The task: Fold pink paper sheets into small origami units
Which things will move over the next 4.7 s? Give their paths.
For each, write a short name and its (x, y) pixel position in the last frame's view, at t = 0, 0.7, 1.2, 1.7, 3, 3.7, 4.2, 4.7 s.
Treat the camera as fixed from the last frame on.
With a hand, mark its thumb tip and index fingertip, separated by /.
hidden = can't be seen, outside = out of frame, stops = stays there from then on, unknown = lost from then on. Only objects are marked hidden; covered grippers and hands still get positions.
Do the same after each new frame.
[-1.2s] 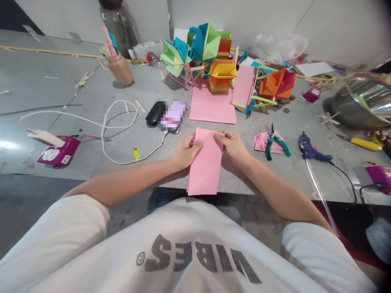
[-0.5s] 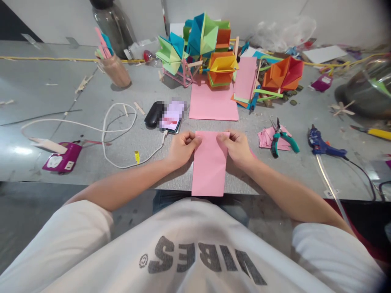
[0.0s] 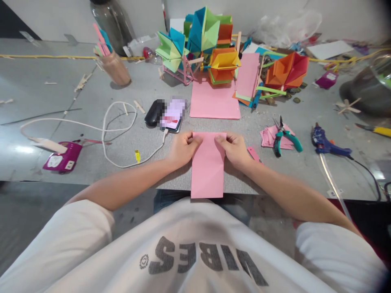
folded pink paper sheet: (208, 164) (209, 162) (207, 163) (202, 154) (211, 140) (208, 151) (209, 157) (208, 160)
left hand: (203, 137)/(195, 146) (201, 135)/(196, 145) (206, 135)/(197, 148) (193, 123)/(190, 137) (207, 138)/(204, 142) (209, 136)/(200, 145) (211, 140)/(203, 147) (211, 141)/(201, 151)
right hand: (213, 135)/(218, 144) (220, 127)/(227, 143) (212, 137)/(216, 145) (209, 140)/(217, 148) (210, 141)/(213, 145) (213, 137)/(217, 144) (207, 147)/(211, 147) (218, 133)/(219, 140)

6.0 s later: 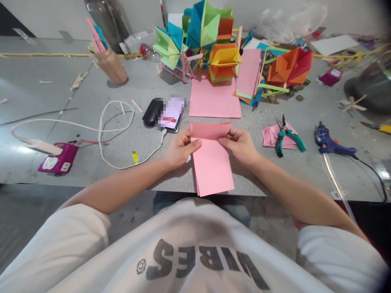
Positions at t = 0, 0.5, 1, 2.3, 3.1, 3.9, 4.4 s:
folded pink paper sheet: (212, 160) (207, 157) (210, 150) (214, 157) (211, 145) (207, 155) (208, 160)
left hand: (207, 141)/(205, 135) (204, 136)/(200, 134) (207, 138)/(199, 129) (200, 144)/(203, 146) (202, 141)/(195, 138) (214, 179)/(219, 144) (214, 183)/(222, 151)
right hand: (215, 141)/(217, 136) (221, 138)/(219, 137) (216, 139)/(218, 130) (227, 140)/(219, 141) (219, 138)/(221, 135) (218, 157)/(216, 150) (216, 156)/(215, 153)

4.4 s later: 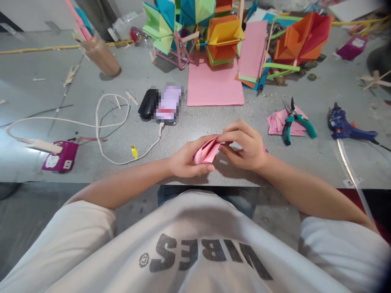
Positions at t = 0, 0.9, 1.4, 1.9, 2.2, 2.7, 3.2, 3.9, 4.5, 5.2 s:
folded pink paper sheet: (207, 151) (207, 151) (205, 151) (204, 151) (205, 153) (207, 157) (206, 154) (207, 159) stops
left hand: (214, 176)/(223, 142) (201, 161)/(219, 146) (201, 149)/(207, 140) (199, 144)/(202, 146) (201, 148)/(209, 147) (204, 153)/(214, 149) (205, 150)/(213, 146) (207, 160)/(214, 154) (204, 156)/(207, 154) (206, 162)/(212, 160)
right hand: (216, 147)/(215, 144) (218, 152)/(225, 133) (216, 153)/(216, 143) (211, 153)/(209, 148) (210, 159)/(210, 151) (211, 161)/(215, 155) (213, 157)/(212, 149) (215, 165)/(212, 156) (215, 157)/(212, 155) (217, 163)/(216, 158)

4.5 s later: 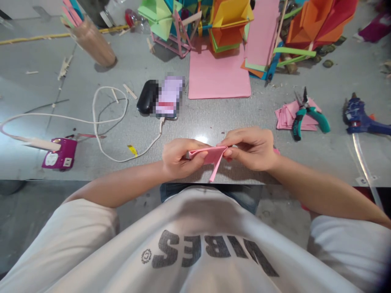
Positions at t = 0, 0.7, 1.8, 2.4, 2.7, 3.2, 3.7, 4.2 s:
folded pink paper sheet: (213, 158) (211, 160) (214, 156) (218, 152) (216, 152) (218, 151) (216, 149) (215, 148)
left hand: (208, 154)/(212, 152) (210, 160)/(216, 159) (210, 160)/(212, 146) (210, 147)/(210, 139) (210, 146)/(211, 138) (213, 147)/(213, 138) (211, 144)/(215, 141) (214, 145)/(215, 145)
right hand: (220, 155)/(217, 153) (222, 162)/(221, 156) (222, 155)/(226, 151) (226, 144)/(232, 146) (217, 151)/(226, 151) (217, 146)/(229, 151) (214, 150)/(223, 150) (214, 148)/(218, 151)

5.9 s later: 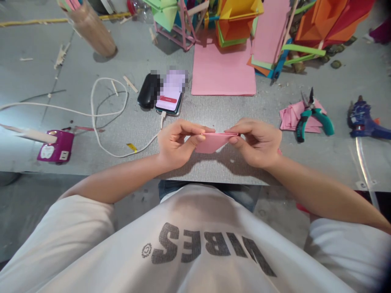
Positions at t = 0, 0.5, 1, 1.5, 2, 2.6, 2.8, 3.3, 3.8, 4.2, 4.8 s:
folded pink paper sheet: (214, 142) (215, 147) (212, 154) (210, 157) (208, 161) (211, 158) (215, 158) (212, 157) (213, 155) (218, 151) (216, 143)
left hand: (209, 139)/(203, 135) (209, 144)/(209, 137) (211, 148)/(212, 146) (219, 153)/(213, 152) (227, 166)/(215, 155) (214, 183)/(218, 153) (218, 158)/(212, 146) (213, 151)/(207, 150) (213, 150)/(205, 152) (216, 153)/(216, 150) (213, 151)/(213, 150)
right hand: (227, 140)/(224, 137) (229, 144)/(227, 141) (221, 154)/(221, 149) (217, 160)/(218, 152) (217, 162)/(214, 157) (222, 152)/(226, 151) (229, 144)/(229, 149) (224, 148)/(224, 149) (224, 149)/(229, 151) (219, 150)/(220, 148) (217, 145)/(218, 144)

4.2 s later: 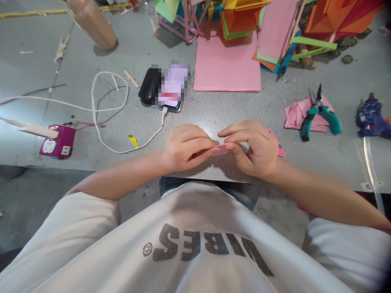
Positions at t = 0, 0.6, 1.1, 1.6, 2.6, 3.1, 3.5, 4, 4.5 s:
folded pink paper sheet: (220, 149) (218, 141) (208, 118) (226, 117) (225, 108) (222, 104) (225, 125) (221, 133) (222, 134)
left hand: (218, 150)/(218, 148) (215, 149)/(215, 148) (187, 102)/(185, 112) (227, 140)/(212, 143) (228, 135)/(218, 138) (228, 134)/(214, 140) (217, 138)/(216, 117) (216, 145)/(219, 132) (215, 146)/(218, 121)
right hand: (221, 148)/(222, 146) (219, 143)/(219, 141) (214, 135)/(214, 122) (233, 111)/(241, 122) (220, 120)/(226, 134) (260, 88)/(257, 101) (222, 136)/(224, 131) (226, 140)/(225, 132) (226, 148)/(226, 119)

